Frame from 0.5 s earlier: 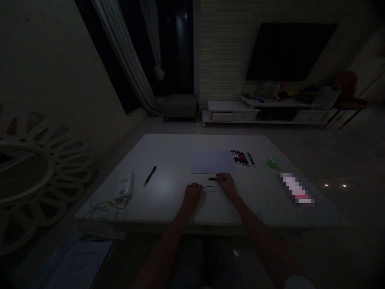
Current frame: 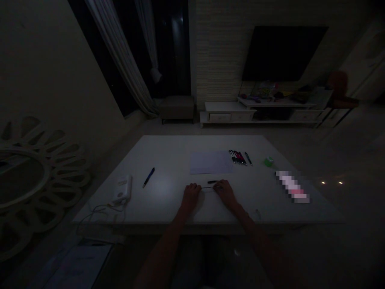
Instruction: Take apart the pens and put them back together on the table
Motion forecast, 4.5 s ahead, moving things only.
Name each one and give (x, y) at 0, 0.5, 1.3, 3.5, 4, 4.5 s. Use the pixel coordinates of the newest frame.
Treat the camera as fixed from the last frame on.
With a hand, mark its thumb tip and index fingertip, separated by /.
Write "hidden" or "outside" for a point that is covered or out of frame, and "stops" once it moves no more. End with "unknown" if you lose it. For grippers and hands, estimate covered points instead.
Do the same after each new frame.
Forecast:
green pen: (199, 188) (199, 187) hidden (212, 193) stops
thin ink refill: (207, 188) (206, 186) (216, 186) stops
right hand: (214, 187)/(213, 187) (213, 183)/(212, 183) (221, 189)/(219, 189) (250, 195)/(248, 191) stops

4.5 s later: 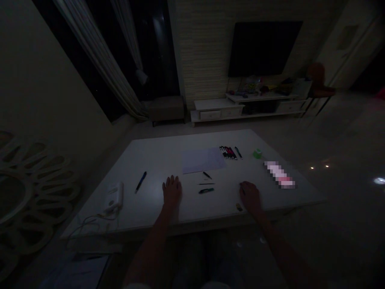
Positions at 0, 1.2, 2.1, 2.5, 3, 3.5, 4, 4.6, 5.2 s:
green pen: (206, 191) (189, 181) (196, 185) stops
thin ink refill: (206, 184) (205, 184) (200, 183) (203, 181) (199, 181) stops
left hand: (179, 183)/(178, 177) (187, 187)/(190, 180) (195, 190)/(198, 187) stops
right hand: (242, 188)/(240, 184) (208, 182)/(208, 183) (198, 185)/(197, 184) (210, 182)/(211, 179) (208, 180)/(207, 180) (205, 183)/(204, 184) (205, 181)/(204, 182) (200, 185)/(199, 181) (204, 176)/(204, 175)

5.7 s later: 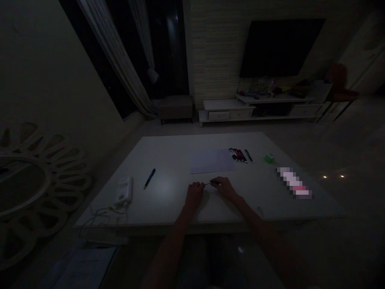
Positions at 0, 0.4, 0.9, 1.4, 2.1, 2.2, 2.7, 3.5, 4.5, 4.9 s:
green pen: (203, 185) (204, 186) (207, 185) (208, 185) (208, 185) (208, 185) (208, 187) (207, 185) (226, 174) (230, 171)
left hand: (202, 189)/(203, 188) (203, 190)/(205, 187) (203, 188)/(204, 186) (203, 189)/(204, 187) (203, 189)/(204, 188) (203, 189)/(204, 188) (203, 189)/(204, 188) (202, 189)/(204, 185) (199, 187)/(200, 179) (198, 186)/(200, 179)
right hand: (211, 184)/(210, 183) (208, 188)/(206, 182) (210, 185)/(210, 185) (210, 181)/(212, 190) (211, 181)/(213, 189) (211, 181)/(213, 189) (210, 182)/(213, 190) (214, 180)/(215, 189) (224, 170)/(223, 175) (240, 160)/(234, 168)

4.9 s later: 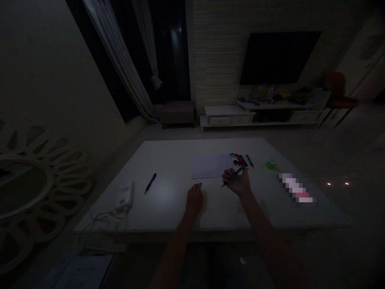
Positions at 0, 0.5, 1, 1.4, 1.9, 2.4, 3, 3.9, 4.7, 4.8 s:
green pen: (232, 177) (234, 181) (234, 177) (233, 178) (231, 179) (231, 180) (213, 168) (205, 164) (205, 162) (204, 161)
left hand: (200, 192)/(202, 185) (201, 191)/(202, 185) (200, 191)/(202, 185) (200, 192)/(202, 186) (200, 192)/(202, 187) (201, 191)/(203, 187) (195, 183)/(195, 177) stops
right hand: (241, 165)/(236, 173) (238, 168)/(233, 173) (238, 164)/(231, 168) (236, 163)/(228, 167) (235, 164)/(226, 167) (235, 164)/(227, 166) (215, 162)/(210, 168) (200, 167)/(199, 170) (201, 165)/(201, 162) (201, 164)/(204, 159)

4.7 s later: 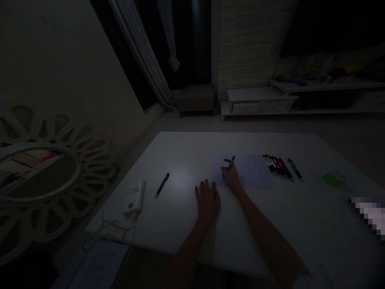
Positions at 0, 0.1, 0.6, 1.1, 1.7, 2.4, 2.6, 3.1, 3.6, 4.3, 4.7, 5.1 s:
green pen: (230, 166) (228, 165) (227, 162) (299, 162) (290, 163) (298, 172) stops
blue pen: (162, 185) (162, 185) (162, 185) (162, 185) (162, 185) (161, 184) (173, 182) (232, 207) stops
left hand: (215, 193)/(214, 183) (215, 193)/(214, 183) (214, 192)/(214, 182) (214, 190)/(213, 180) (214, 190)/(213, 181) (160, 189)/(156, 188) (174, 188)/(174, 190) (228, 209)/(219, 196) (223, 211)/(227, 208) stops
right hand: (223, 168)/(223, 164) (223, 168)/(226, 160) (226, 168)/(227, 159) (300, 165)/(301, 165) (292, 167)/(292, 164) (303, 212)/(302, 204) (289, 217)/(285, 211) (242, 211)/(242, 222) (241, 212)/(242, 220) (242, 210)/(241, 216) (240, 212)/(240, 212) (239, 214)/(239, 212)

